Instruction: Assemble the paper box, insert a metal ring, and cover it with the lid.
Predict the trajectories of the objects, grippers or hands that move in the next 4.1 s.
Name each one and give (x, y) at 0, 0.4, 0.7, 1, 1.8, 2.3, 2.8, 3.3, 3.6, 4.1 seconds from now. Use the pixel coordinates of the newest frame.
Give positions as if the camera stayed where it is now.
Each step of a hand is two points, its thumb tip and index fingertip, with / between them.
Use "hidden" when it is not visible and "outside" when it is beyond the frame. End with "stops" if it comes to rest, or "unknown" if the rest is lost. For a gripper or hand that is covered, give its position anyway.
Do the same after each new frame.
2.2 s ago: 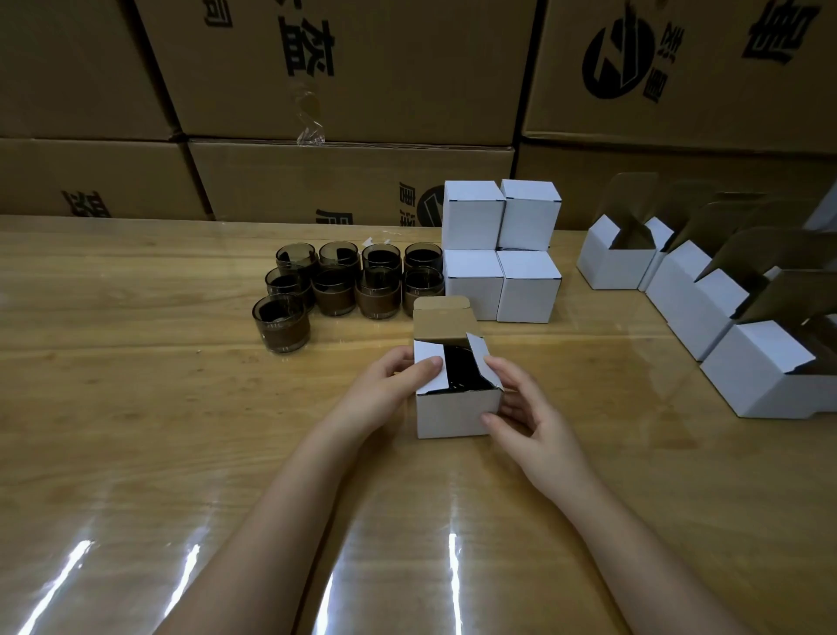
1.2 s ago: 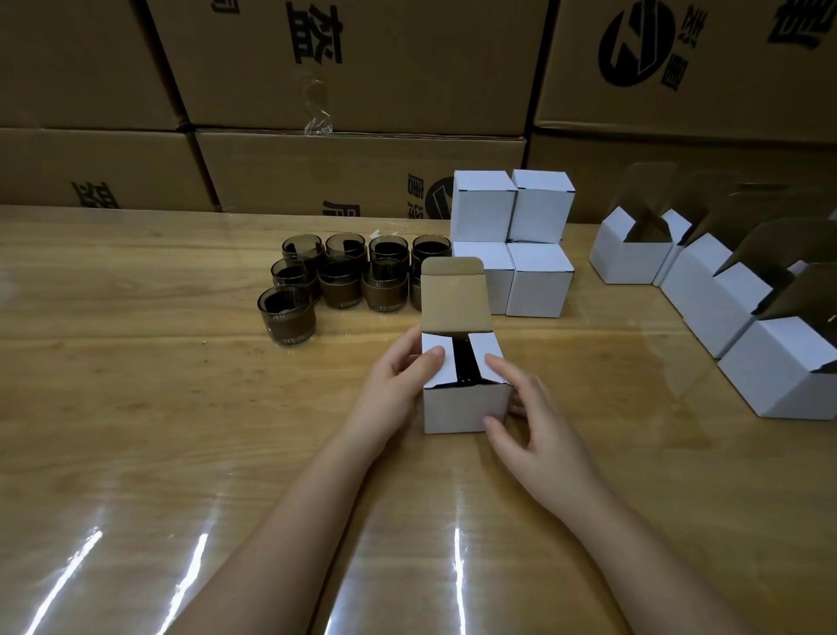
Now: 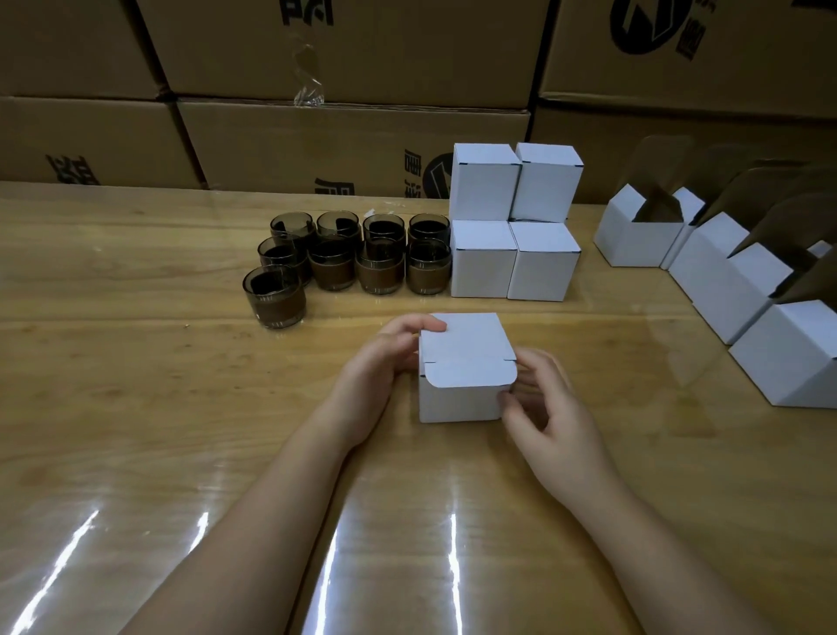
left hand: (418, 343)/(448, 333) (440, 349)/(446, 336) (441, 361)/(446, 337) (455, 395)/(448, 333) (467, 383)/(449, 305) (471, 361)/(446, 306) (476, 377)/(444, 296) (476, 362)/(453, 312) (477, 370)/(451, 314) (465, 367)/(450, 312)
right hand: (499, 396)/(493, 352) (506, 399)/(498, 341) (506, 401)/(482, 357) (498, 392)/(483, 354) (496, 389)/(494, 340) (490, 388)/(502, 338) (471, 412)/(493, 331) (472, 410)/(492, 336) (476, 407)/(512, 321) (493, 393)/(486, 350)

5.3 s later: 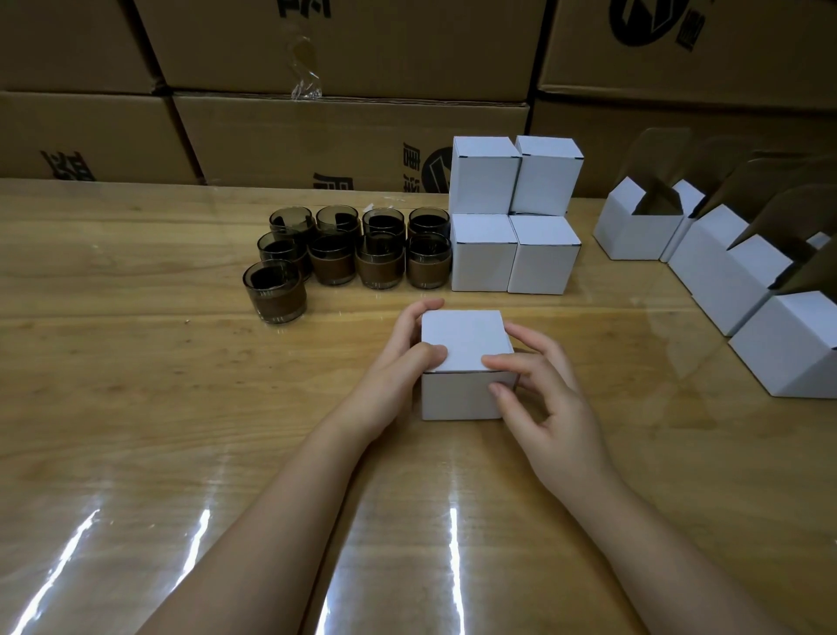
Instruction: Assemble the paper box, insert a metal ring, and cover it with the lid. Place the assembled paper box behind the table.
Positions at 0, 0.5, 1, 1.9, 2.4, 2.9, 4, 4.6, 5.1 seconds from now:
small white paper box: (466, 365) (467, 364) (471, 365) (470, 354) (472, 259) (505, 205) (505, 193) (498, 192) (498, 192)
left hand: (444, 354)/(452, 302) (441, 352)/(451, 301) (447, 346)/(440, 354) (447, 409)/(433, 317) (461, 314)/(424, 234) (497, 243)/(465, 184) (486, 247)/(463, 175) (508, 394)/(516, 386) (475, 370)/(480, 365)
right hand: (494, 387)/(484, 363) (496, 385)/(485, 366) (493, 386)/(499, 362) (495, 374)/(507, 352) (539, 345)/(527, 340) (533, 348)/(521, 343) (521, 352)/(512, 348) (510, 385)/(500, 389) (502, 404)/(486, 389)

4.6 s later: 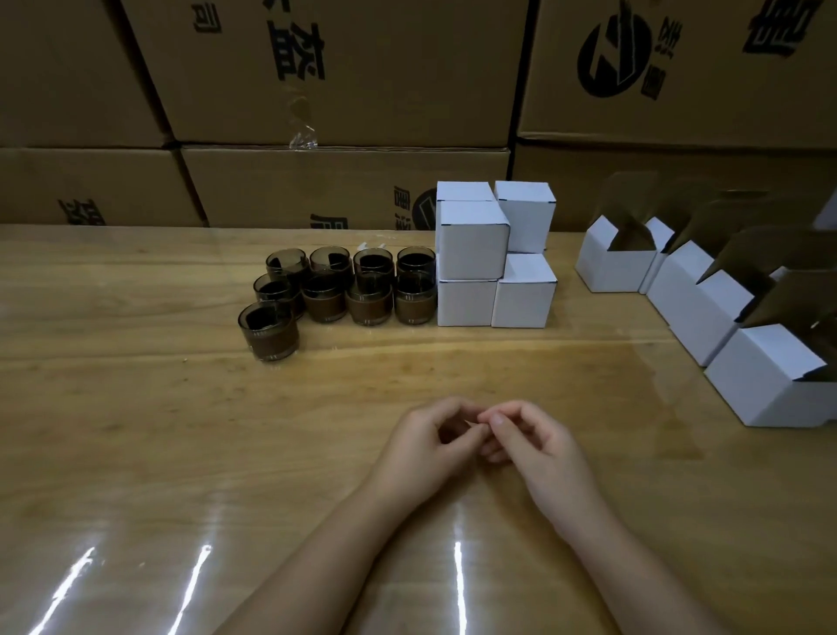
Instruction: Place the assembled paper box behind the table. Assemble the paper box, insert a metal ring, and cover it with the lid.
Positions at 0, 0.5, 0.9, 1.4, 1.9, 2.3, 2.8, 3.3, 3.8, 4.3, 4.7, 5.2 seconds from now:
small white paper box: (616, 255) (616, 255) (616, 255) (616, 255) (613, 253) (602, 288) (450, 382) (452, 394) (455, 395) stops
left hand: (486, 429)/(493, 421) (454, 406)/(457, 401) (459, 412)/(465, 407) (441, 378)/(445, 374) (442, 388)/(445, 387) (443, 386)/(449, 384) (428, 328)/(416, 323) (431, 344)/(413, 357) (432, 348)/(413, 364) (417, 358)/(403, 356) (407, 356)/(390, 356) (430, 362)/(397, 380)
right hand: (488, 420)/(477, 424) (480, 439)/(463, 425) (470, 435)/(457, 433) (586, 269)/(579, 270) (603, 270)/(604, 272) (580, 293)/(584, 301) (417, 420)/(411, 382) (472, 351)/(492, 367) (481, 348)/(489, 364) (485, 350)/(487, 369) stops

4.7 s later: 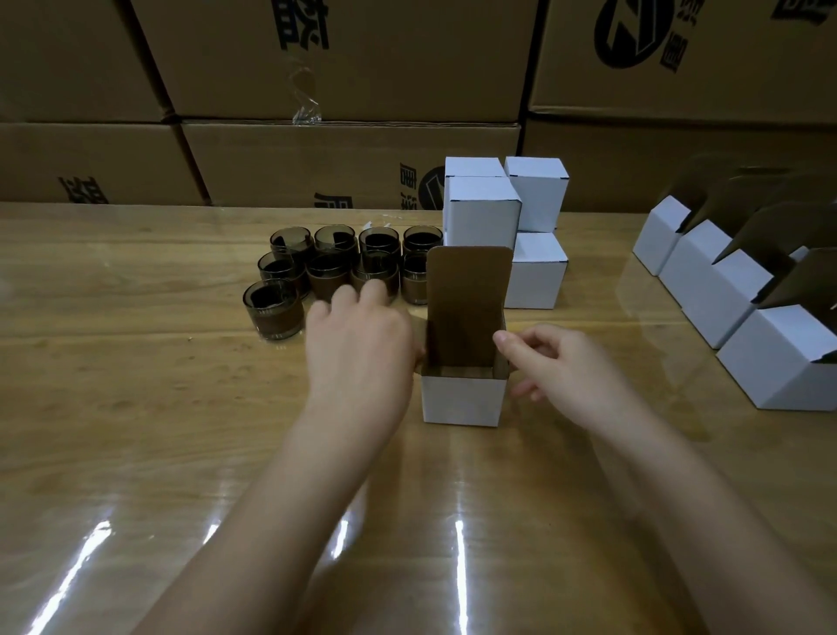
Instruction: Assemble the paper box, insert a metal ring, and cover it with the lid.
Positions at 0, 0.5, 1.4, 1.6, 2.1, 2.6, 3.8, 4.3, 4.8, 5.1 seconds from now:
left hand: (415, 334)/(397, 334) (438, 340)/(405, 358) (425, 348)/(418, 351) (427, 345)/(419, 350) (429, 349)/(422, 350) (427, 348)/(422, 351) (433, 341)/(432, 305) (429, 342)/(434, 282) (432, 348)/(433, 278) (428, 352)/(435, 289)
right hand: (496, 329)/(496, 346) (497, 332)/(497, 346) (496, 330)/(498, 350) (496, 332)/(500, 351) (518, 337)/(508, 348) (513, 347)/(534, 359) (496, 349)/(516, 340) (495, 354)/(493, 287) (491, 355)/(488, 288) (498, 351)/(488, 294)

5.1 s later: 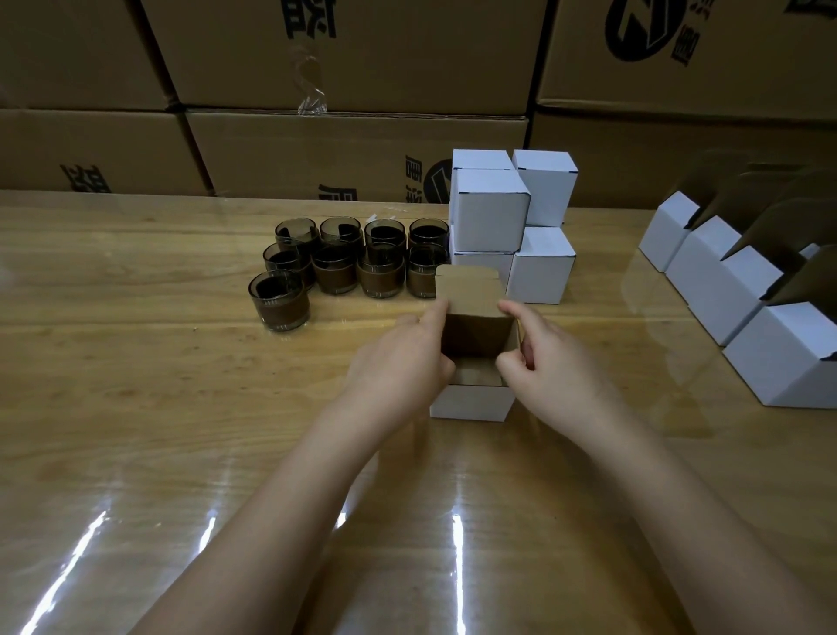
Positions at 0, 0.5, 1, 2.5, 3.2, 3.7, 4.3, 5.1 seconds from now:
dark glass ring with brown band: (280, 300) (280, 300) (280, 300) (315, 270) (466, 346) stops
left hand: (435, 344)/(442, 281) (438, 356)/(442, 298) (447, 355)/(443, 301) (304, 281)/(304, 267) (464, 350)/(474, 338) (401, 346)/(417, 330) (405, 299)/(425, 301) (446, 327)/(456, 330)
right hand: (505, 344)/(496, 287) (508, 345)/(500, 304) (503, 345)/(498, 309) (471, 402)/(511, 294) (475, 401)/(509, 298) (476, 402)/(525, 291) (476, 406)/(518, 296) (473, 405)/(499, 327)

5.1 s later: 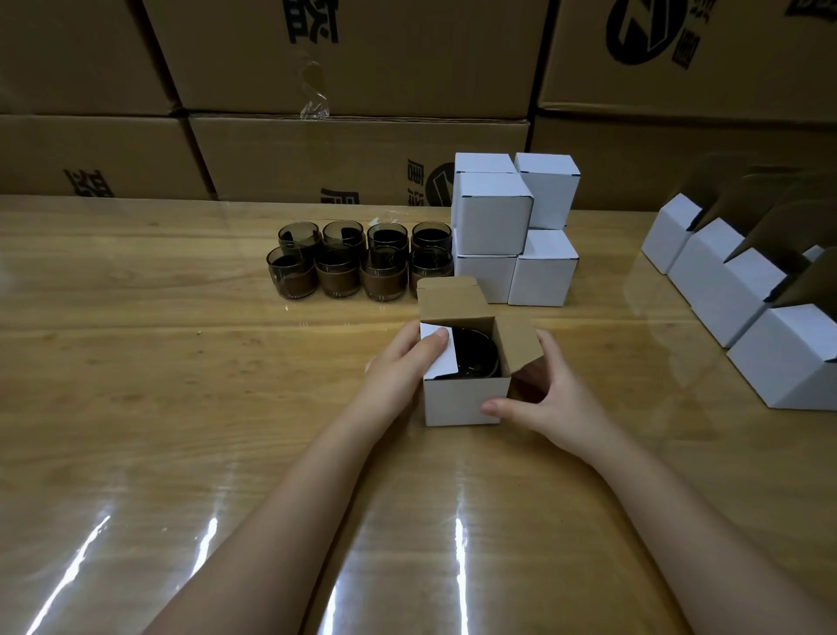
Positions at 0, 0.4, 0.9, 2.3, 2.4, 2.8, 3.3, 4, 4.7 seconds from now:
left hand: (451, 330)/(460, 334) (447, 330)/(461, 312) (442, 332)/(463, 308) (439, 331)/(463, 345) (448, 339)/(461, 347) (460, 399)/(462, 345) (461, 393)/(459, 347) (466, 398)/(443, 298) (469, 410)/(450, 305)
right hand: (478, 409)/(503, 331) (477, 409)/(511, 320) (482, 406)/(484, 336) (483, 402)/(497, 314) (481, 401)/(482, 321) (490, 383)/(475, 339) (482, 386)/(476, 338) (480, 384)/(473, 340) (480, 350)/(479, 332)

